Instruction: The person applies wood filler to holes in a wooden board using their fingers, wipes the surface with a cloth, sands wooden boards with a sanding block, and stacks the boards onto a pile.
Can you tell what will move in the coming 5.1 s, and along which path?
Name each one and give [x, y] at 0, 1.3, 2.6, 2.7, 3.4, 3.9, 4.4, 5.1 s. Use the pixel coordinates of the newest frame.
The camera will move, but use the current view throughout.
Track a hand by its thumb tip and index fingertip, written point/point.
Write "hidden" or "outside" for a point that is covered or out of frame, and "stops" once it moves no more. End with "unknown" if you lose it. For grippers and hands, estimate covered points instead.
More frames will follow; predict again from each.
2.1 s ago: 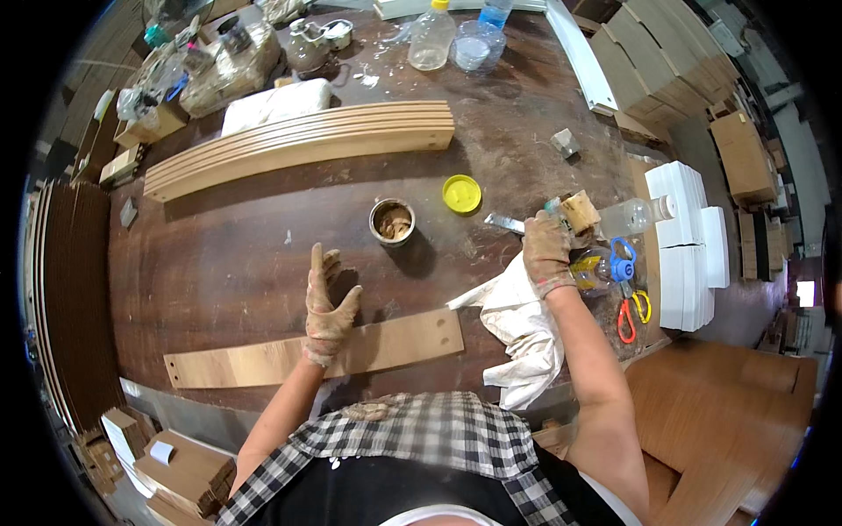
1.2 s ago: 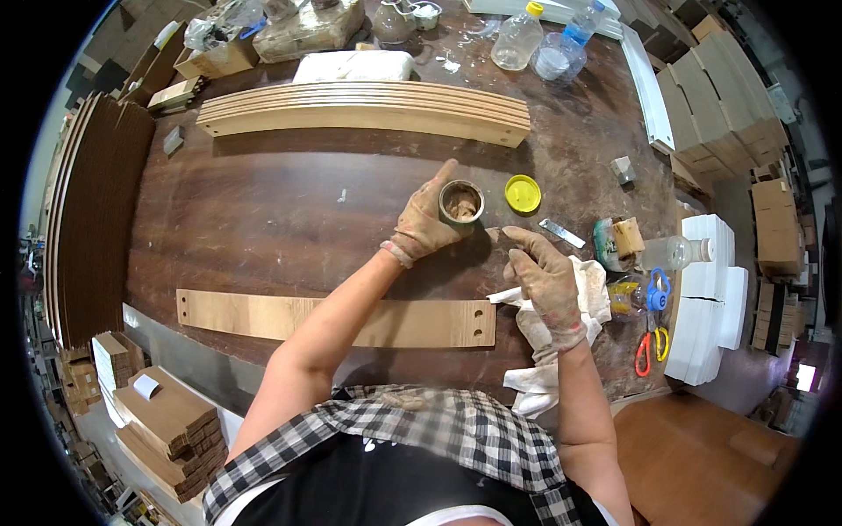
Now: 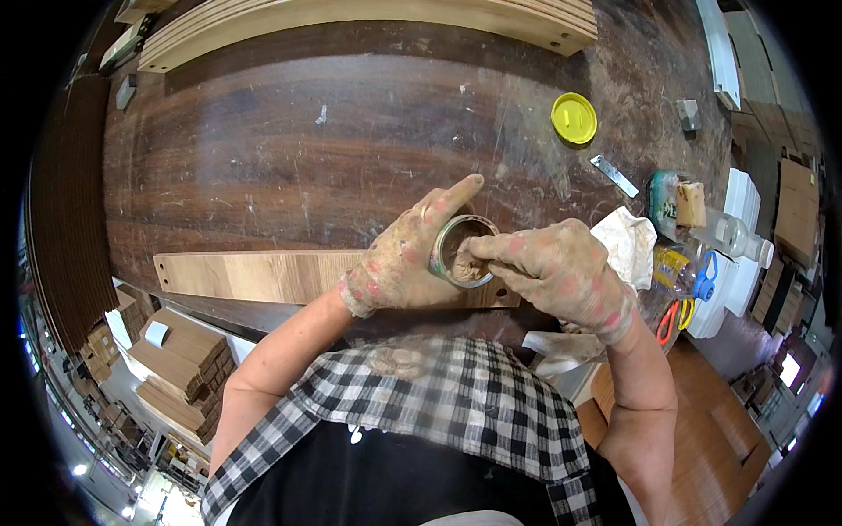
single wooden board with end holes: [339, 277] [339, 277] [320, 275] stops
small green can of wood filler: [463, 251] [464, 265] [440, 187] stops
small metal putty scraper: [471, 256] [468, 275] [446, 254] [441, 256] [443, 247] stops
left hand: [473, 280]/[476, 175] [475, 286]/[483, 186] [368, 304]/[326, 236] stops
right hand: [495, 267]/[482, 254] [495, 284]/[491, 275] [490, 264]/[447, 247] [489, 260]/[446, 245] [487, 248]/[445, 239] stops

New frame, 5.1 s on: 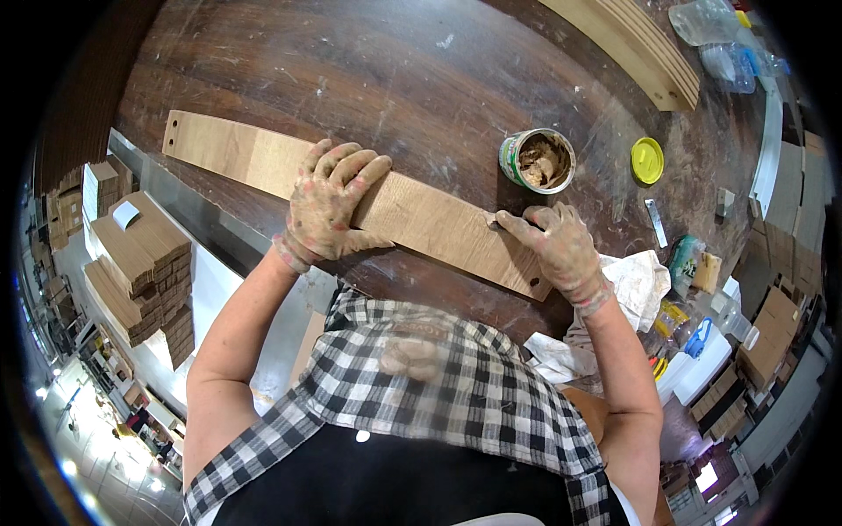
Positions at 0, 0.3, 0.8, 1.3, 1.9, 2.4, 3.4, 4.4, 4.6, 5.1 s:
single wooden board with end holes: [362, 197] [361, 198] [361, 198] [362, 196] [360, 193] [360, 193] [360, 194] [348, 187] stops
small metal putty scraper: [496, 221] [491, 218] [490, 218] [497, 211] [491, 213] [503, 216] [529, 209] [672, 183] [674, 192] [672, 196]
left hand: [393, 246]/[387, 161] [394, 244]/[386, 160] [394, 245]/[386, 160] [392, 243]/[387, 160] [390, 238]/[386, 158] [390, 238]/[386, 158] [392, 238]/[380, 163] [532, 184]/[558, 121] [526, 186]/[553, 123] [546, 187]/[556, 127]
right hand: [533, 236]/[503, 214] [525, 234]/[498, 210] [530, 238]/[498, 214] [532, 233]/[505, 207] [526, 233]/[501, 206] [542, 236]/[513, 211] [534, 236]/[540, 200] [664, 193]/[664, 184] [664, 200]/[666, 195] [649, 151]/[654, 141]

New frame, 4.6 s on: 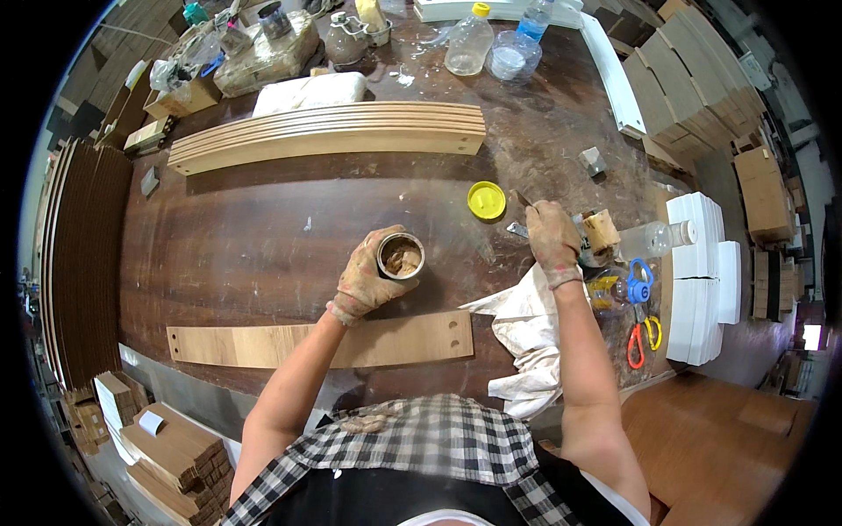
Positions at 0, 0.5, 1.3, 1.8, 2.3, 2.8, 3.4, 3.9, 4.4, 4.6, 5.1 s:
small green can of wood filler: [400, 256] [402, 256] [429, 268] [438, 280] [441, 278] [450, 275] [446, 278] [445, 281] [437, 293] [438, 291] [525, 188]
round yellow lid: [485, 200] [481, 201] [443, 269] [438, 274] [440, 268] [464, 262] [490, 251] [457, 263] [434, 285] [438, 283] [530, 178]
small metal putty scraper: [525, 201] [521, 207] [514, 216] [514, 216] [514, 216] [514, 216] [514, 216] [514, 216] [514, 216] [514, 216] hidden
left hand: [412, 284]/[401, 232] [421, 277]/[404, 233] [455, 295]/[436, 240] [464, 299]/[438, 236] [463, 289]/[424, 228] [458, 305]/[423, 225] [458, 313]/[424, 229] [456, 317]/[426, 232] [458, 313]/[426, 240] [456, 309]/[428, 239] [384, 298]/[354, 239]
right hand: [528, 212]/[531, 206] [491, 190]/[493, 178] [431, 282]/[433, 248] [442, 275]/[426, 247] [446, 261]/[432, 239] [488, 237]/[456, 228] [518, 225]/[482, 216] [476, 250]/[449, 237] [442, 283]/[431, 258] [437, 287]/[429, 260] [515, 179]/[524, 155]

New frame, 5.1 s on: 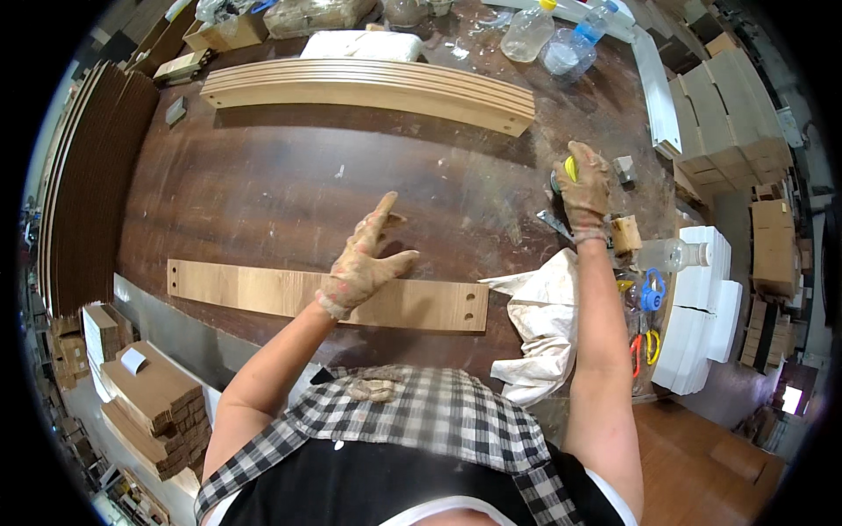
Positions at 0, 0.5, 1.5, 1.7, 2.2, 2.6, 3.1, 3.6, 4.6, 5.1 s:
single wooden board with end holes: [325, 296] [326, 289] [321, 287] [291, 283] [269, 288] [254, 288] [256, 283] [93, 214] [64, 168] [64, 179]
round yellow lid: [571, 170] [588, 167] stops
left hand: [412, 257]/[392, 193] [370, 293]/[356, 237] [339, 314]/[330, 258] [321, 308]/[310, 253] [310, 304]/[303, 259] [322, 307]/[314, 253] [282, 298]/[275, 257] [121, 208]/[92, 186] [75, 155]/[66, 158] [84, 159]/[73, 157]
right hand: [556, 168]/[569, 146] [584, 168]/[587, 143] [507, 281]/[507, 266] [489, 271]/[491, 259] [364, 262]/[363, 234] [334, 283]/[326, 240] [335, 295]/[308, 248] [285, 262]/[270, 228] [266, 238]/[258, 220] [268, 241]/[262, 228]

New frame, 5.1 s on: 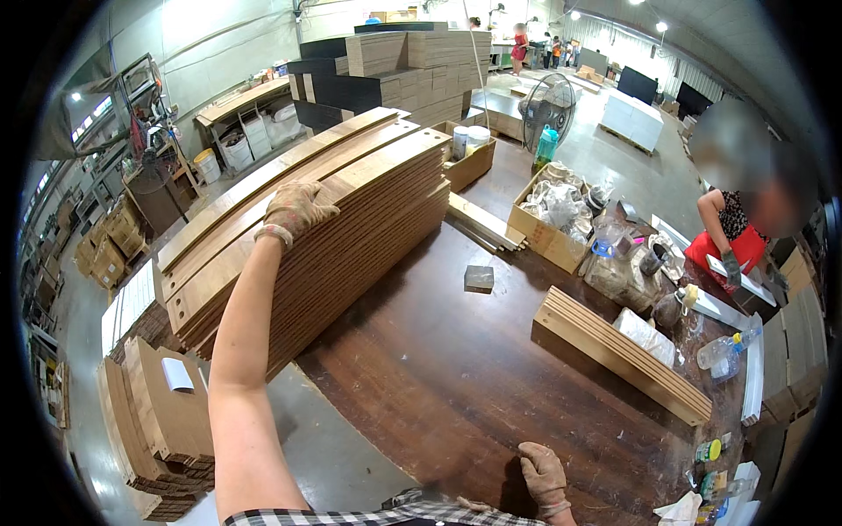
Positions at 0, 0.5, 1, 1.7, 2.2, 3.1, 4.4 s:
bundle of wooden boards: [622, 354] [622, 354] [622, 354] [622, 354] [618, 360] [603, 421] [550, 491]
left hand: [337, 215]/[313, 187] [330, 211]/[304, 204] [408, 244]/[405, 209] [530, 410]/[544, 395] [623, 386]/[647, 353] [599, 427]/[617, 406] [537, 503]/[578, 466]
right hand: [523, 461]/[523, 449] [523, 469]/[522, 457] [473, 478]/[459, 454] outside [651, 491]/[640, 481] [665, 474]/[690, 448] outside/[642, 525]

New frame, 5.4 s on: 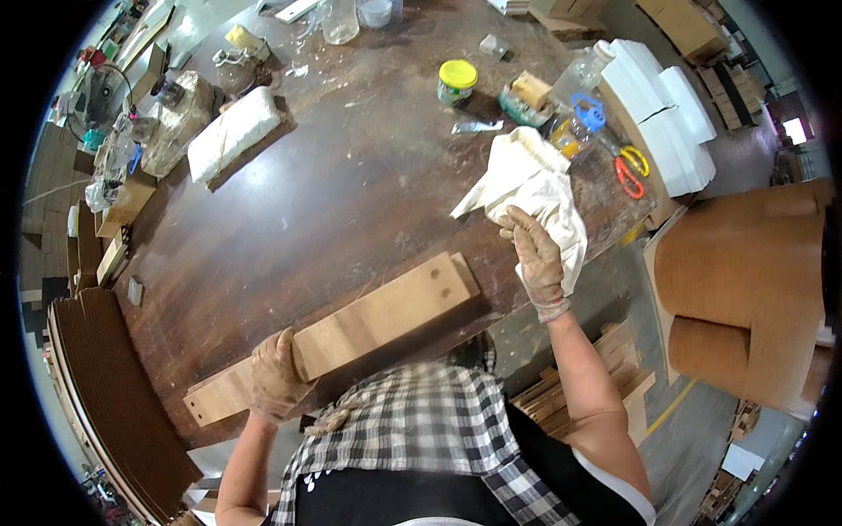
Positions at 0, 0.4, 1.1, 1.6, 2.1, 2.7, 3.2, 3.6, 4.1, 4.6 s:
bundle of wooden boards: [331, 342] [334, 341] [333, 343] [331, 339] [326, 335] [326, 333] [329, 336] [327, 349] [318, 361] [311, 367]
yellowish sanding sponge block: [530, 89] [530, 89] [481, 190] [488, 282] [481, 279] [471, 265] [486, 271] [445, 245] [456, 241] [432, 255]
left hand: [315, 373]/[290, 329] [323, 373]/[290, 331] [331, 379]/[289, 331] [327, 375]/[286, 328] [313, 375]/[275, 334] [293, 379]/[266, 338] [302, 374]/[273, 336] [311, 387]/[289, 349] [313, 388]/[294, 353] [308, 391]/[296, 352]
right hand: [517, 230]/[512, 208] [537, 199]/[542, 172] [489, 197]/[498, 162] [490, 280]/[496, 251] [484, 280]/[493, 254] [466, 270]/[481, 245] [481, 274]/[495, 250] [442, 257]/[441, 226] [458, 248]/[447, 227] [430, 266]/[420, 233]

